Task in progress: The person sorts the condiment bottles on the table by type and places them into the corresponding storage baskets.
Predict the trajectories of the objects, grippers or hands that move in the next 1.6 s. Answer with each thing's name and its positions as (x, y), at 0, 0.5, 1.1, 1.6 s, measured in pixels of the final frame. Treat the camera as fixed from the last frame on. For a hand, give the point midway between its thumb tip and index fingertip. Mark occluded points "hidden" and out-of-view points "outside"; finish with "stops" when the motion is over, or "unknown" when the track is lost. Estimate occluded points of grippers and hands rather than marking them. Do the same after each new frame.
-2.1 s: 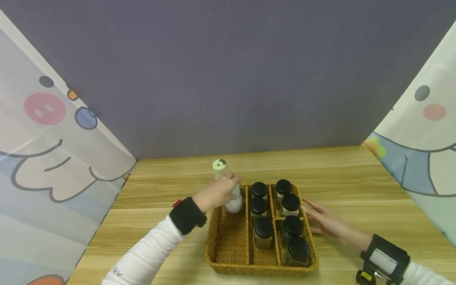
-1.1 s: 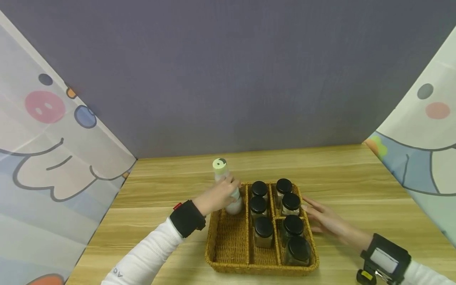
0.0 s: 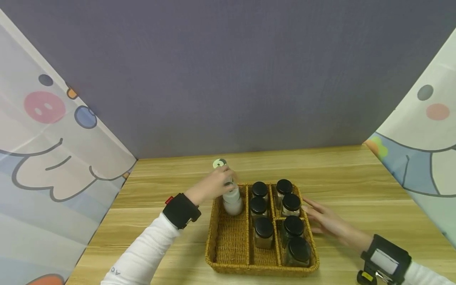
left hand: (237, 186) (229, 170) (226, 164) (225, 165)

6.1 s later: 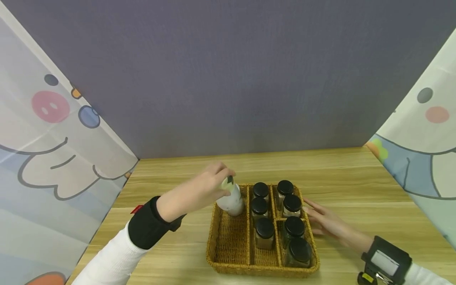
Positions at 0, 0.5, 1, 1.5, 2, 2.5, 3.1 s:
white shaker with yellow-green lid: (228, 195) (233, 212) (235, 220) stops
left hand: (231, 188) (238, 207) (239, 219) (238, 221) stops

